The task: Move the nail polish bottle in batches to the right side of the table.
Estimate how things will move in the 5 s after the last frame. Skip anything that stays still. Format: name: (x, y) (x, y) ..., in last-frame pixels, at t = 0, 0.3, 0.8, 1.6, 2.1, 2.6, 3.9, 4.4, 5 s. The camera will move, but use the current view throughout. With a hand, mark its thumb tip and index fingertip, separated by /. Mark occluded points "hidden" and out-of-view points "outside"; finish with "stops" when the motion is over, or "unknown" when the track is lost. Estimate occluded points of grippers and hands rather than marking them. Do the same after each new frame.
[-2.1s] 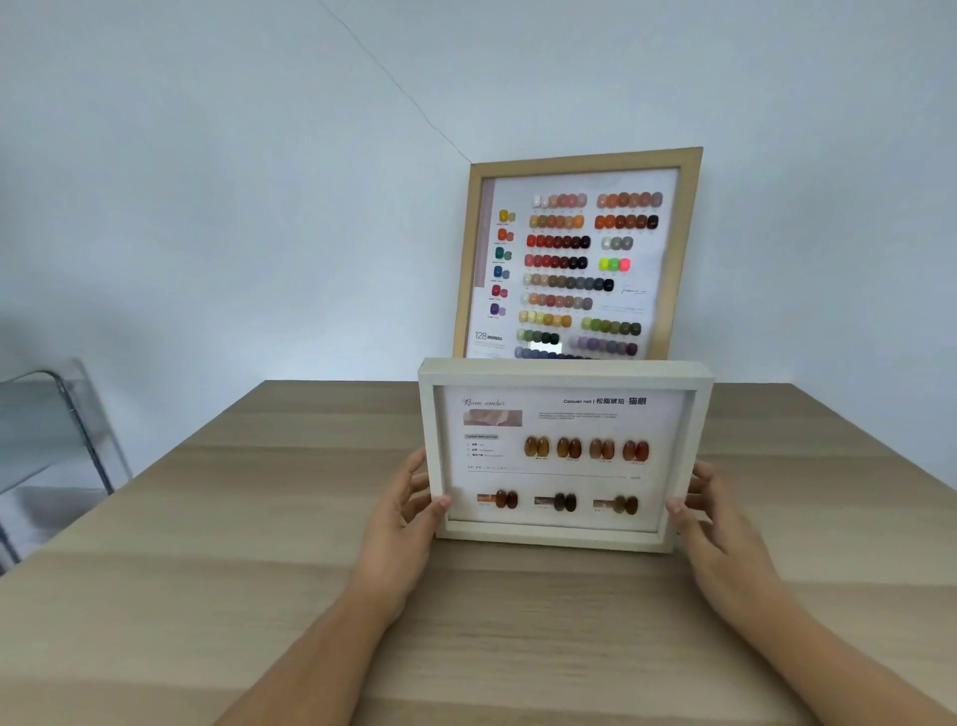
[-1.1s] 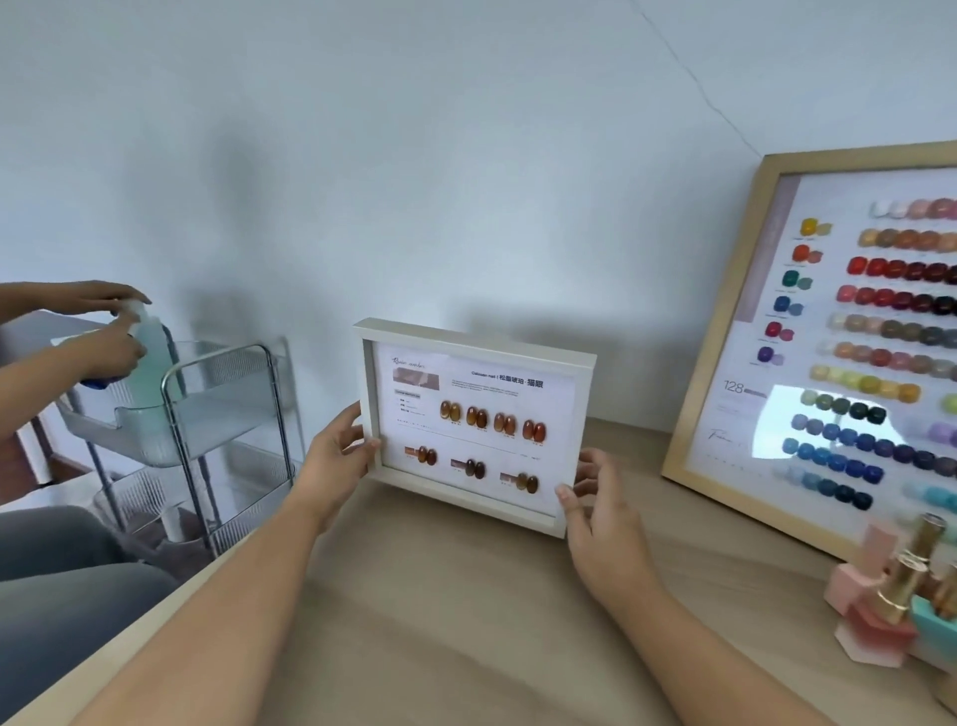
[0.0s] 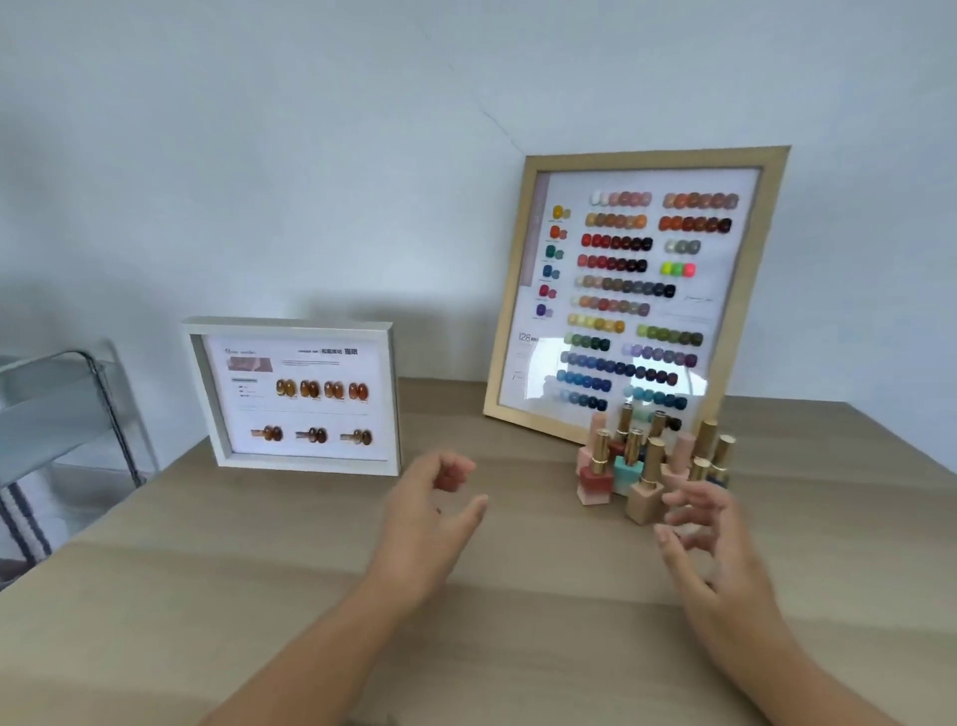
beige nail polish bottle: (646, 489) (646, 489) (654, 482) (928, 507) (951, 514) stops
turquoise nail polish bottle: (697, 479) (697, 479) (705, 500) outside outside stops
red nail polish bottle: (595, 473) (595, 473) (595, 473) (595, 473) (595, 473) (595, 473) outside outside outside
dark blue nail polish bottle: (718, 464) (718, 464) (718, 464) (718, 464) (718, 464) (718, 464) outside outside outside
left hand: (482, 501)/(474, 475) (635, 520)/(621, 475) (659, 506)/(653, 504) (950, 530)/(945, 514) outside/(953, 504) (720, 510)/(729, 486) outside outside (911, 558)/(914, 519)
right hand: (655, 531)/(671, 489) (699, 516)/(724, 487) (681, 518)/(698, 507) outside outside (790, 513)/(817, 480) outside outside outside

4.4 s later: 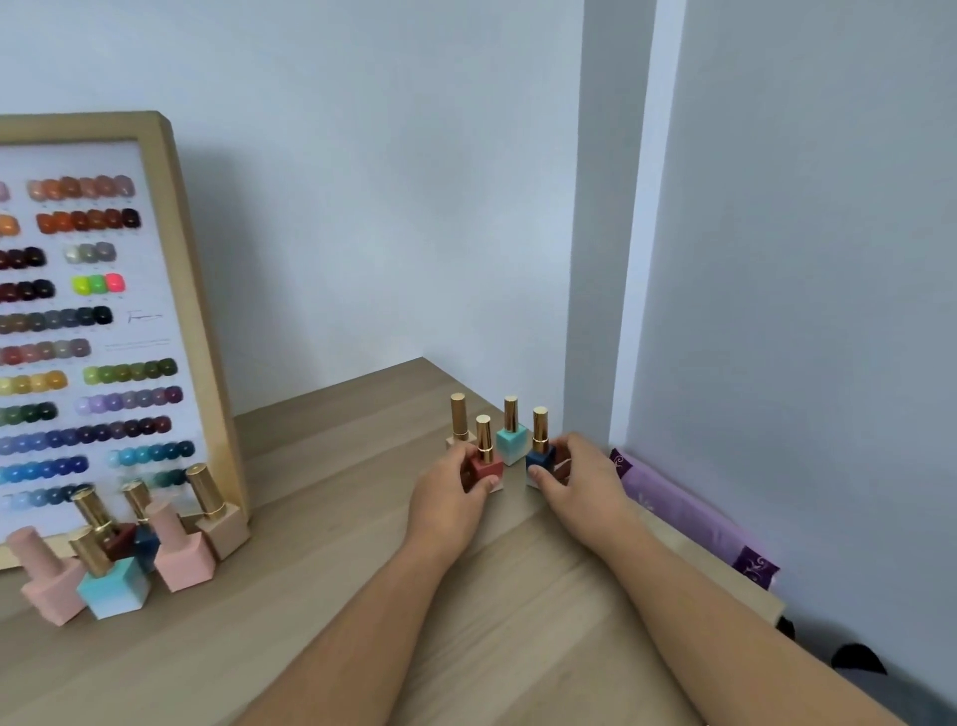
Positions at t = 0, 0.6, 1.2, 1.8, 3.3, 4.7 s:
red nail polish bottle: (486, 458) (456, 468) stops
dark blue nail polish bottle: (541, 452) (512, 460) stops
turquoise nail polish bottle: (109, 579) (109, 579) (109, 579) (85, 592) (474, 498) (471, 498)
beige nail polish bottle: (218, 518) (218, 518) (218, 518) (191, 533) (541, 485) (540, 486)
pink nail polish bottle: (51, 582) (51, 582) (51, 582) (51, 582) (51, 582) (17, 592)
pink nail polish bottle: (181, 552) (181, 552) (181, 552) (181, 552) (181, 552) (139, 570)
left hand: (498, 475)/(489, 454) (374, 540)/(361, 505) (48, 627)/(5, 566) (71, 607)/(51, 569) (481, 512)/(471, 472) (12, 611)/outside
right hand: (531, 464)/(543, 449) (444, 537)/(453, 494) (177, 554)/(192, 502) (168, 564)/(173, 520) (523, 509)/(543, 473) (110, 594)/(117, 561)

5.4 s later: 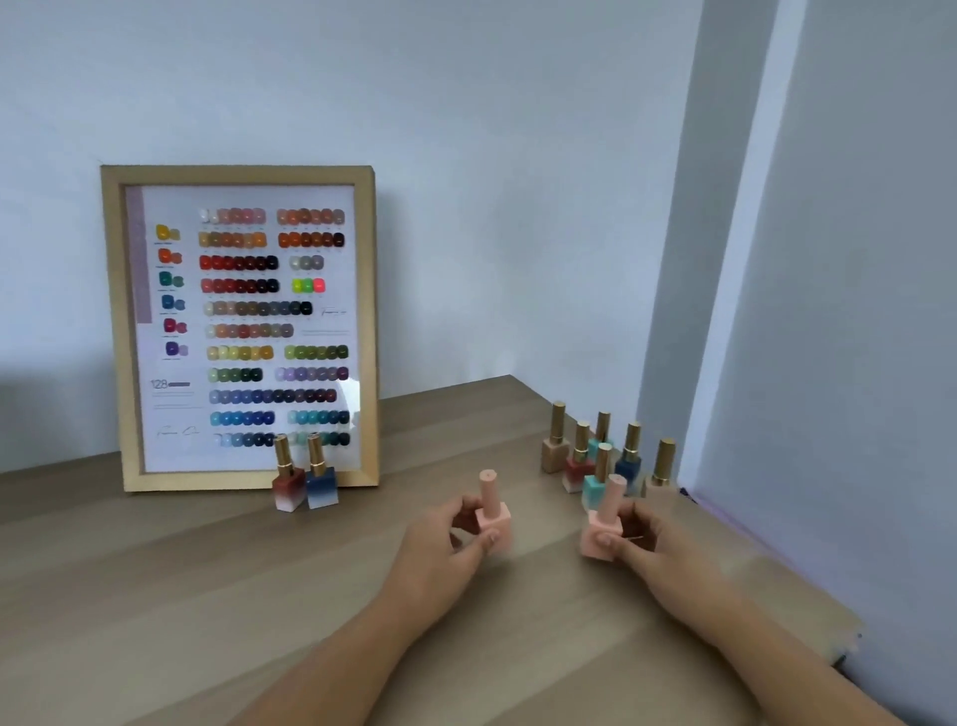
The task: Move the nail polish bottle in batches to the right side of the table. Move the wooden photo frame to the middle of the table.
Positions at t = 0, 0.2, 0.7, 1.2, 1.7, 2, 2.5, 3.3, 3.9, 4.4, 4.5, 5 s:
pink nail polish bottle: (492, 513) (583, 521) (630, 510) stops
pink nail polish bottle: (604, 524) (673, 522) (678, 516) (680, 515) (680, 515) (680, 515) (680, 515) (680, 515) (680, 515) (680, 515) (680, 515) hidden
red nail polish bottle: (287, 481) (287, 481) (287, 481) (287, 481) (287, 481) (287, 474) (290, 475) (522, 477) (548, 483) stops
dark blue nail polish bottle: (320, 477) (320, 477) (320, 477) (320, 477) (320, 477) (318, 475) (325, 477) (583, 513) (590, 510) stops
left hand: (495, 528)/(499, 501) (583, 535)/(587, 505) (635, 524)/(627, 490) (509, 531)/(503, 500) (280, 511)/(256, 488) (302, 495)/(280, 467) (301, 491)/(293, 477) (523, 499)/(527, 481) (546, 503)/(542, 480) (464, 517)/(456, 492) (410, 513)/(400, 492) (207, 503)/(163, 478)
right hand: (596, 540)/(594, 519) (665, 534)/(664, 514) (669, 528)/(671, 502) (661, 540)/(686, 549) (354, 522)/(364, 493) (319, 490)/(333, 458) (321, 489)/(324, 466) (575, 528)/(582, 501) unknown

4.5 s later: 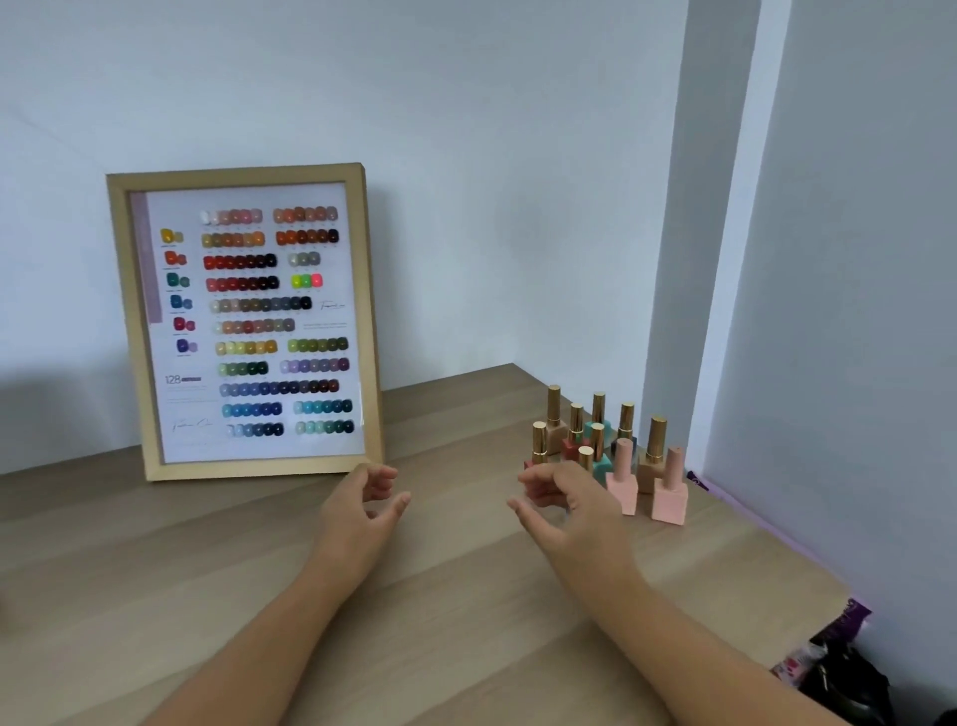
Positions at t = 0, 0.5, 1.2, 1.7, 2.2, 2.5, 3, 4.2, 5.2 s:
wooden photo frame: (250, 322) (250, 322) (287, 325) (281, 315) (286, 322) (286, 319) (282, 317) (285, 316) (268, 329)
left hand: (409, 494)/(400, 474) (221, 489)/(180, 466) (179, 452)/(165, 431) (179, 457)/(164, 435) (188, 447)/(174, 427) (193, 442)/(173, 424) (186, 441)/(159, 410) (187, 436)/(156, 390) (302, 445)/(284, 418)
right hand: (509, 503)/(516, 478) (382, 455)/(406, 419) (386, 415)/(399, 387) (390, 400)/(401, 376) (386, 392)/(394, 373) (384, 390)/(390, 368) (387, 400)/(392, 367) (390, 396)/(393, 355) (418, 427)/(422, 427)

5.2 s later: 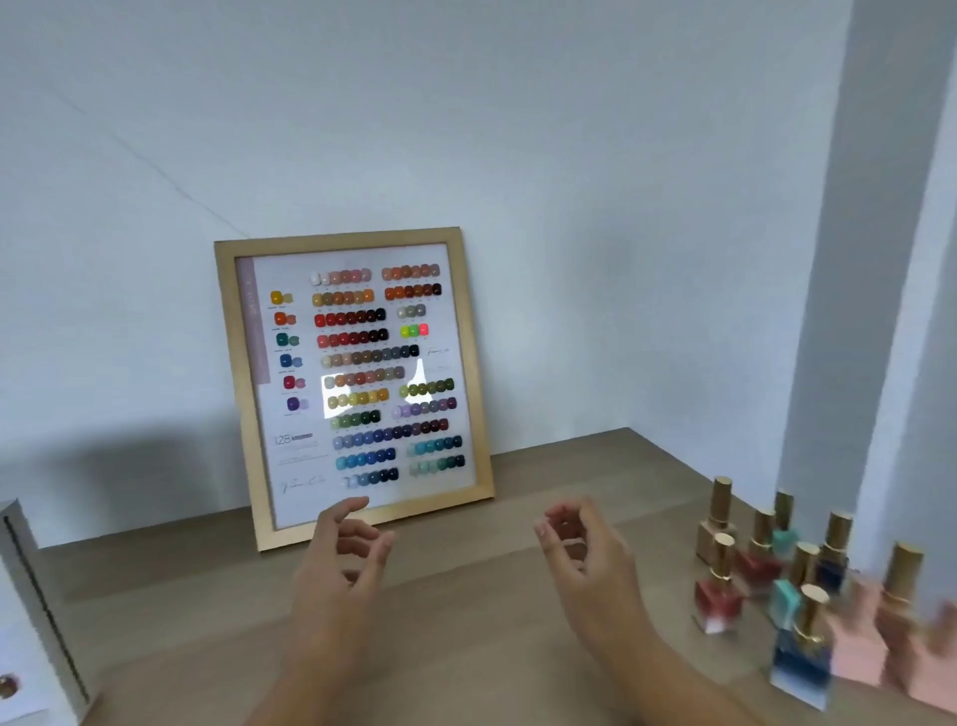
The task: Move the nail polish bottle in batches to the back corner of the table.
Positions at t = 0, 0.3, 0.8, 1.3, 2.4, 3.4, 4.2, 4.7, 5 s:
beige nail polish bottle: (716, 524) (716, 524) (716, 524) (731, 530) (646, 470) (641, 455) (625, 440) stops
beige nail polish bottle: (896, 599) (896, 599) (896, 599) (907, 603) (685, 460) (662, 454) (645, 436) stops
left hand: (392, 535)/(374, 505) (612, 517)/(610, 492) (732, 473)/(732, 449) (742, 496)/(727, 490) (640, 437)/(646, 425) (640, 464)/(633, 448) (626, 451)/(613, 431) (644, 499)/(636, 479) (708, 560)/(706, 531)
right hand: (533, 524)/(539, 526) (777, 473)/(785, 475) (898, 517)/(896, 509) (901, 572)/(890, 559) (685, 434)/(670, 428) (668, 465)/(662, 446) (653, 446)/(649, 422) (747, 467)/(736, 455) (772, 479)/(760, 469)

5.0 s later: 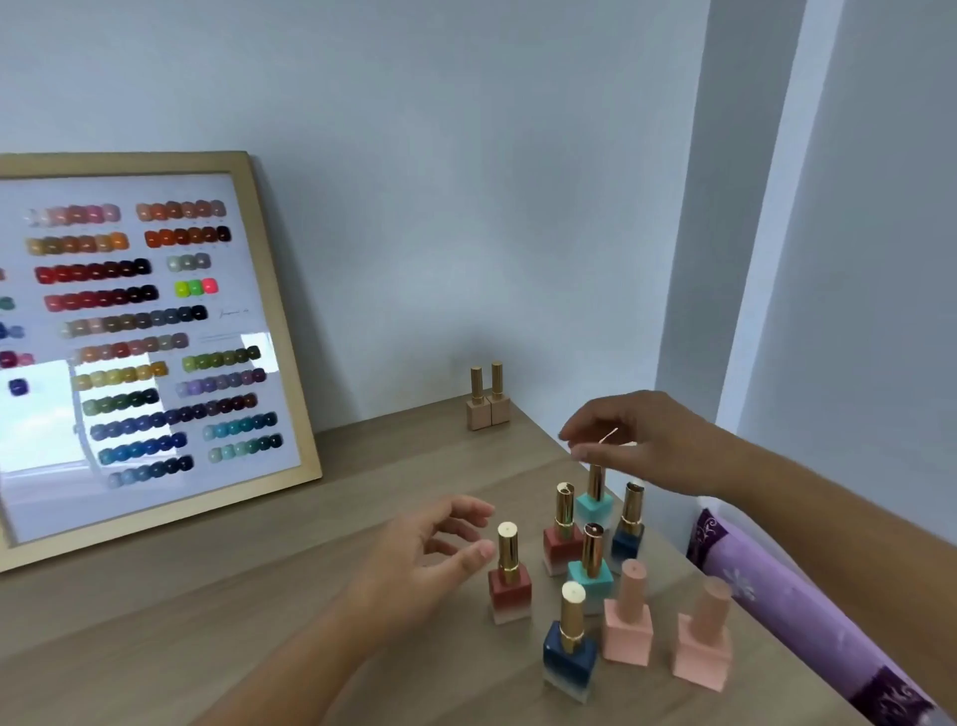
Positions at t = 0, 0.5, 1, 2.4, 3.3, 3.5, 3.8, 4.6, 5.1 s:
red nail polish bottle: (562, 536) (563, 538) (534, 450) (507, 412) (496, 397) stops
red nail polish bottle: (508, 581) (512, 571) (491, 467) (484, 416) (475, 400) stops
left hand: (495, 548)/(499, 514) (530, 594)/(531, 566) (502, 479)/(506, 464) (492, 426)/(478, 411) (481, 410)/(465, 399) (485, 408)/(463, 399) (489, 441)/(470, 427) (573, 610)/(588, 568) (580, 584)/(589, 557)
right hand: (567, 454)/(558, 444) (559, 505)/(545, 494) (535, 422)/(526, 414) (510, 421)/(508, 403) (500, 407)/(498, 391) (505, 407)/(505, 389) (543, 433)/(538, 419) (609, 508)/(582, 492) (598, 501)/(579, 489)

